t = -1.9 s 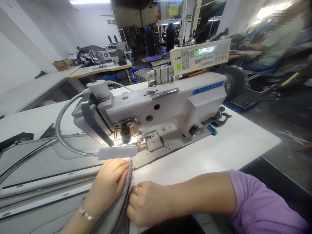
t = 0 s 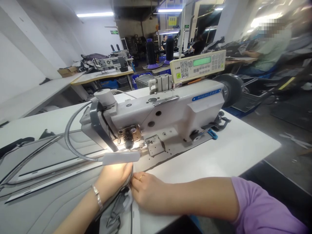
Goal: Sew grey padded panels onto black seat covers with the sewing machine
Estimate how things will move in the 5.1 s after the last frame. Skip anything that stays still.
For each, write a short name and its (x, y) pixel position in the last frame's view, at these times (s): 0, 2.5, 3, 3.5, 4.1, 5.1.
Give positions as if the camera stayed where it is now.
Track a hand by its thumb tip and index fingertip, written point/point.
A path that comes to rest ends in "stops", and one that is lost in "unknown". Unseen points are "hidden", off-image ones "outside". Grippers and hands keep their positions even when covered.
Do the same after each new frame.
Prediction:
grey padded seat cover: (56, 185) outside outside outside outside (44, 198)
long white plastic strip: (136, 215) outside outside outside outside (133, 226)
right hand: (134, 193)/(136, 193) (121, 205)/(103, 204) (90, 223)/(88, 202) (121, 230)/(119, 227) (132, 209)/(137, 214) (136, 201)/(139, 209)

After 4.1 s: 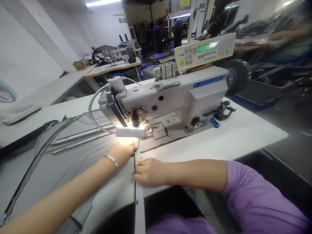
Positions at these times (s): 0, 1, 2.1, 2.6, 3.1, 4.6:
grey padded seat cover: (49, 169) (77, 156) (50, 166) (63, 160) (74, 154) (56, 188)
long white plastic strip: (139, 195) (139, 185) (144, 198) (139, 193) (139, 188) (143, 199)
left hand: (127, 148)/(131, 151) (131, 144)/(135, 143) (121, 151)/(128, 150) unknown
right hand: (139, 173)/(142, 177) (142, 169)/(144, 174) (117, 176)/(119, 170) (138, 172)/(143, 175) (140, 167)/(144, 171) (138, 163)/(136, 162)

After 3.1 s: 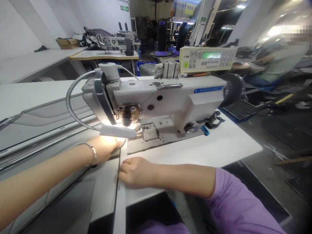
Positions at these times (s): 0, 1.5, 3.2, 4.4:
grey padded seat cover: (37, 153) outside outside (18, 224)
long white plastic strip: (120, 196) (123, 208) outside outside
left hand: (107, 149)/(123, 142) (123, 144)/(125, 139) outside (117, 159)/(120, 151)
right hand: (125, 172)/(128, 177) (122, 167)/(121, 164) outside (119, 228)/(118, 224)

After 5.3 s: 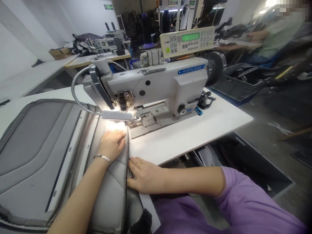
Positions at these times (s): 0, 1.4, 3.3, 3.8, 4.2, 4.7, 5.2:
grey padded seat cover: (61, 175) (52, 189) hidden (55, 189) (67, 178) (67, 174) (70, 160)
long white plastic strip: (145, 200) (135, 182) (143, 192) (143, 192) (143, 192) (141, 189) (134, 153)
left hand: (124, 138)/(127, 135) (120, 207)/(121, 190) unknown
right hand: (129, 182)/(131, 178) outside/(118, 218) unknown

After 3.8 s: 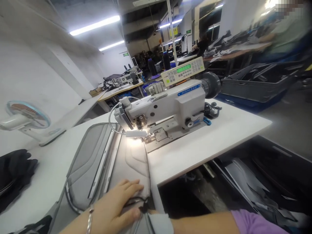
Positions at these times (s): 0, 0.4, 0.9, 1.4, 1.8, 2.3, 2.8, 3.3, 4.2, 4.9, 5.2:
grey padded seat cover: (100, 185) (102, 184) (102, 181) (105, 170) (108, 158) (110, 150) (112, 152) (112, 150) (110, 150) stops
long white plastic strip: (156, 198) (156, 198) (154, 188) (148, 162) (147, 150) (148, 144) (150, 146) (148, 141) hidden hidden hidden
left hand: (135, 199)/(140, 182) (142, 154)/(144, 148) (142, 156)/(143, 150) (142, 156)/(145, 150) (142, 149)/(145, 145) (141, 145)/(142, 147) (142, 156)/(144, 150) (143, 149)/(144, 147) (141, 151)/(144, 150) (141, 147)/(143, 150) (141, 144)/(141, 150)

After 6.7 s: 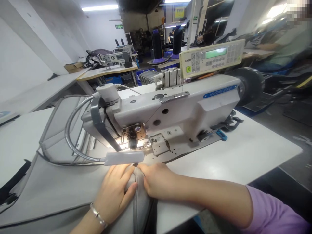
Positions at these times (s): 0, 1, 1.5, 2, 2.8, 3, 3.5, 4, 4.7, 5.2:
grey padded seat cover: (71, 179) (96, 157) (94, 175) (80, 179) (67, 177) (68, 174) (67, 177) (65, 174) (44, 204) outside
left hand: (134, 182)/(137, 168) (127, 177)/(135, 160) (134, 174)/(139, 166) (138, 188)/(141, 169) (134, 170)/(138, 160) (134, 165)/(137, 158) (133, 164)/(138, 155) (134, 162)/(138, 154) (121, 163)/(125, 168) outside
right hand: (146, 183)/(141, 173) (139, 201)/(134, 185) (142, 195)/(141, 186) (148, 188)/(142, 175) (141, 173)/(134, 165) (140, 169)/(136, 166) (139, 168)/(134, 165) (139, 164)/(136, 164) (146, 149)/(144, 153) (137, 171)/(144, 182)

